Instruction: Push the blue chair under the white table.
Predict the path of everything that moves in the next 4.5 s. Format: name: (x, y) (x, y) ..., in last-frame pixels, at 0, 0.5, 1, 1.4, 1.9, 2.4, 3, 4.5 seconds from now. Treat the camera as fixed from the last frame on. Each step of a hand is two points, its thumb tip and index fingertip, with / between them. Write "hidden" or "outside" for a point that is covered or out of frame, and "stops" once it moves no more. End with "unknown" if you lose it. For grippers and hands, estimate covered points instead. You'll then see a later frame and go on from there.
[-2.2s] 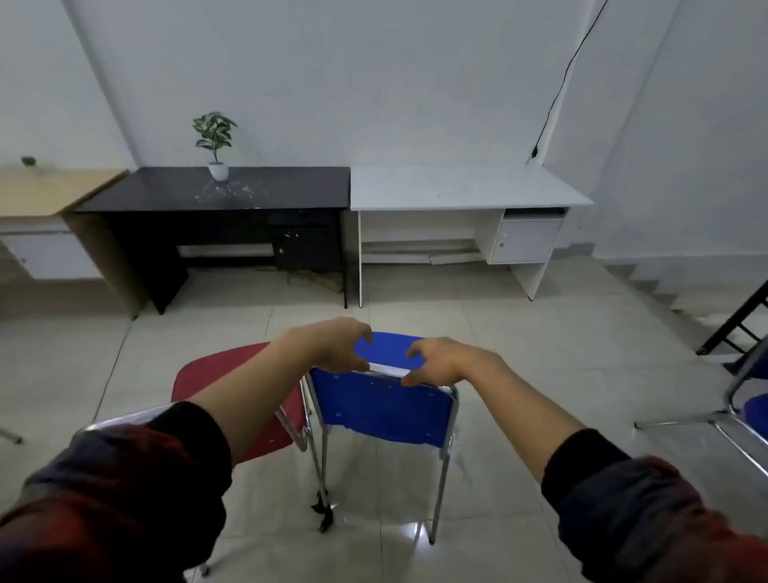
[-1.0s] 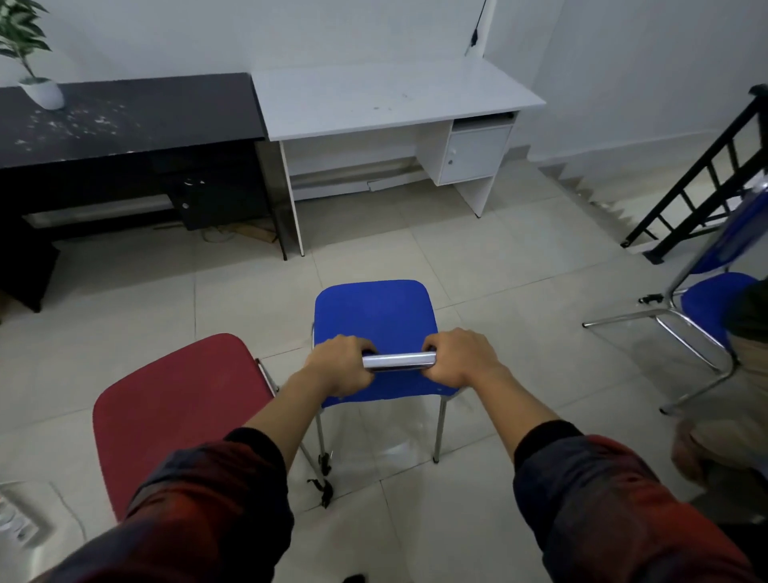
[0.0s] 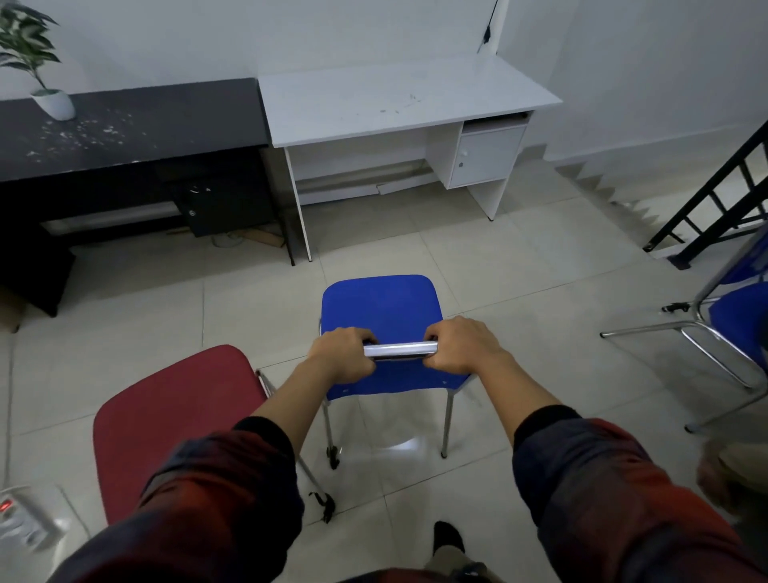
blue chair with chrome frame: (385, 333) (420, 310) (435, 293) (431, 280) (430, 272) (434, 268) (434, 239) (391, 192)
left hand: (369, 358)/(379, 344) (415, 342)/(418, 328) (425, 322)/(426, 310) (429, 305)/(430, 295) (436, 295)/(436, 288) (430, 291)/(433, 285) (411, 258)/(410, 251) (373, 206)/(374, 202)
right hand: (429, 357)/(427, 348) (470, 333)/(464, 325) (476, 312)/(470, 302) (478, 295)/(470, 287) (476, 284)/(476, 278) (474, 285)/(473, 279) (461, 253)/(464, 250) (413, 212)/(418, 210)

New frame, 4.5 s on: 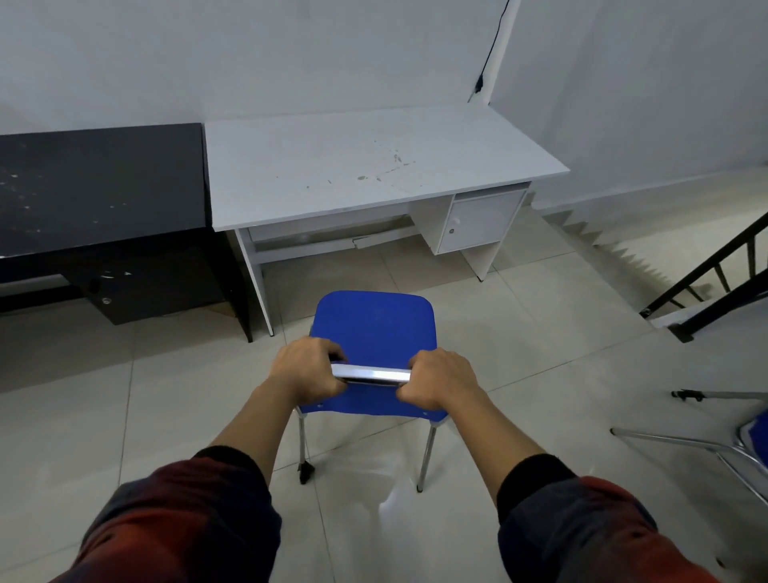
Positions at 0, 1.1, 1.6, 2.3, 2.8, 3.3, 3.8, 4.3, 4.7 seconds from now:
blue chair with chrome frame: (372, 352) (379, 308) (378, 300) (383, 297) (388, 283) (403, 261) (425, 252) (427, 248) (420, 240)
left hand: (345, 378)/(347, 365) (377, 331)/(378, 319) (384, 323)/(370, 303) (384, 285)/(357, 314) (386, 272)/(368, 293) (399, 251)/(387, 269) (410, 243)/(396, 266) (409, 244)/(399, 261) (386, 235)/(384, 252)
right hand: (405, 386)/(413, 375) (425, 329)/(429, 320) (396, 314)/(413, 309) (398, 292)/(430, 312) (410, 272)/(435, 290) (422, 249)/(449, 267) (433, 239)/(462, 251) (433, 236)/(463, 248) (419, 227)/(449, 239)

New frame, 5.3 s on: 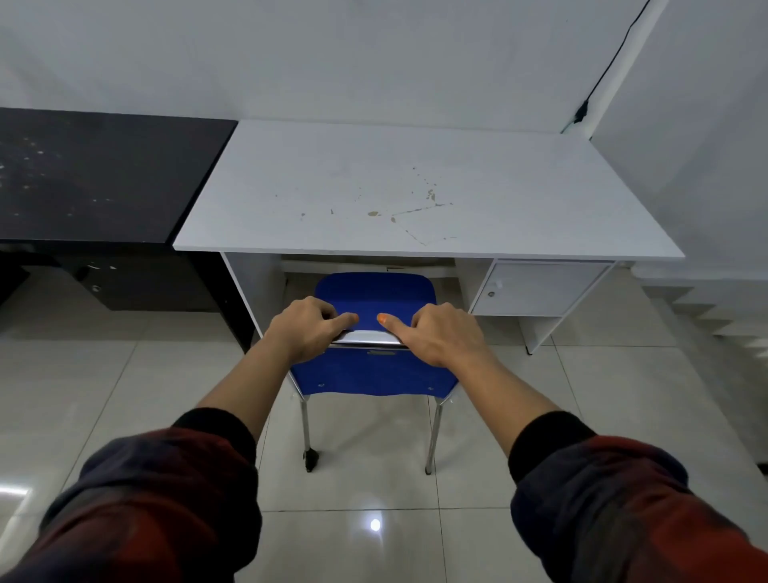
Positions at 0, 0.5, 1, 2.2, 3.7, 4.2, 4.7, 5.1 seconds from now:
blue chair with chrome frame: (372, 332) (379, 303) (379, 300) (344, 315) (433, 297) (430, 289) (394, 288) (353, 268)
left hand: (355, 315)/(334, 340) (366, 289)/(347, 311) (360, 288)/(347, 310) (313, 304)/(299, 324) (409, 288)/(400, 308) (386, 278)/(386, 304) (342, 276)/(346, 296) (311, 244)/(312, 264)
right hand: (381, 316)/(428, 341) (397, 285)/(438, 308) (410, 283)/(440, 305) (364, 302)/(398, 332) (462, 284)/(495, 314) (442, 283)/(485, 303) (410, 284)/(444, 307) (368, 255)/(402, 281)

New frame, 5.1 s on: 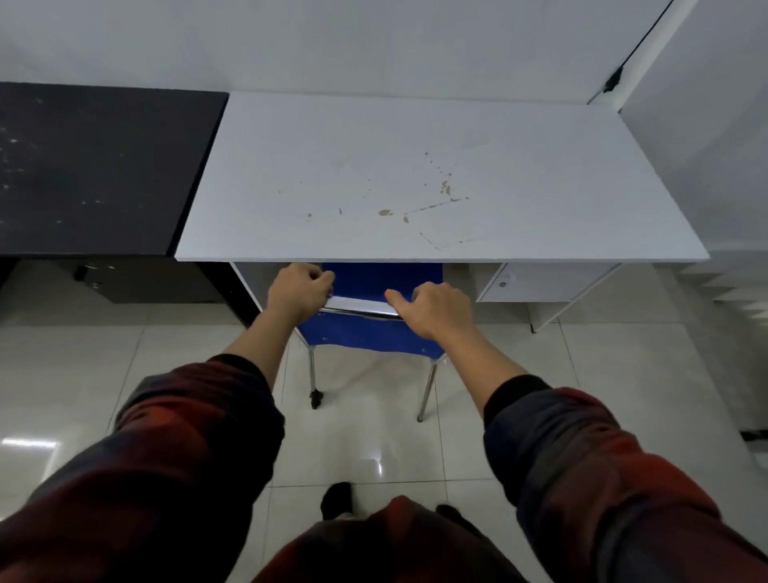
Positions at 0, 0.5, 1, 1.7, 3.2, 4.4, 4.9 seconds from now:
blue chair with chrome frame: (372, 303) (378, 307) (387, 301) (393, 300) (387, 293) (391, 295) (397, 288)
left hand: (327, 276)/(328, 298) (335, 285)/(332, 300) (373, 272)/(362, 294) (382, 276)/(369, 297) (367, 257)/(359, 278) (350, 311)/(339, 258) (319, 352)/(319, 340)
right hand: (387, 290)/(423, 316) (396, 294)/(423, 320) (416, 279)/(448, 301) (434, 275)/(454, 296) (427, 256)/(452, 275) (383, 306)/(412, 249) (333, 340)/(348, 317)

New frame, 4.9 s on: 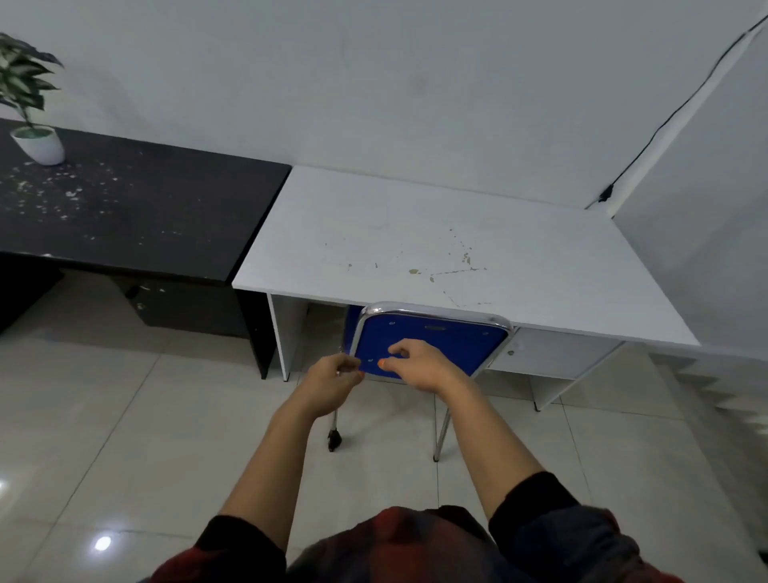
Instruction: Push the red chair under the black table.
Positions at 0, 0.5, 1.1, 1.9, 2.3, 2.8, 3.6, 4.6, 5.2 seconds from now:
left hand: (361, 372)/(359, 364) (240, 405)/(240, 389) outside unknown
right hand: (378, 360)/(388, 345) (257, 415)/(267, 390) outside unknown

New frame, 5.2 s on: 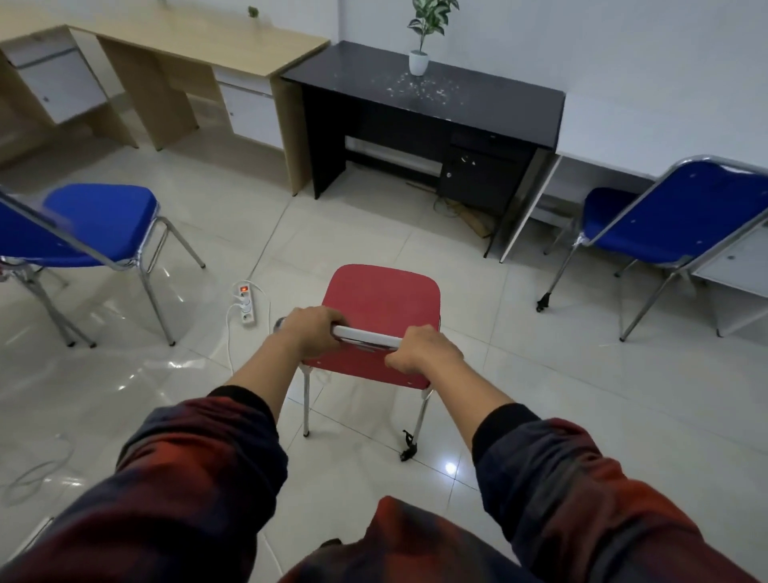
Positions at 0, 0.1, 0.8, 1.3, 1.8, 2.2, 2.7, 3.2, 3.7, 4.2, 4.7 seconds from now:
red chair with chrome frame: (374, 325) (372, 320) (361, 306) (357, 298) (367, 282) (364, 270) (382, 265) (389, 261) (392, 253) (389, 244) (385, 239)
left hand: (342, 338)/(348, 329) (340, 338)/(342, 331) (314, 316)/(312, 307) (308, 299)/(307, 293) (362, 261)/(342, 278) (335, 233)/(324, 245) (364, 240)/(352, 253) (370, 239)/(359, 253) (368, 227)/(357, 241) (366, 210)/(356, 222) (361, 211)/(354, 223)
right hand: (393, 359)/(409, 347) (391, 355)/(404, 347) (345, 326)/(354, 318) (344, 314)/(350, 309) (380, 297)/(382, 291) (359, 271)/(366, 270) (400, 269)/(401, 264) (408, 265)/(411, 262) (406, 253)/(408, 252) (405, 237)/(407, 236) (404, 233)/(405, 231)

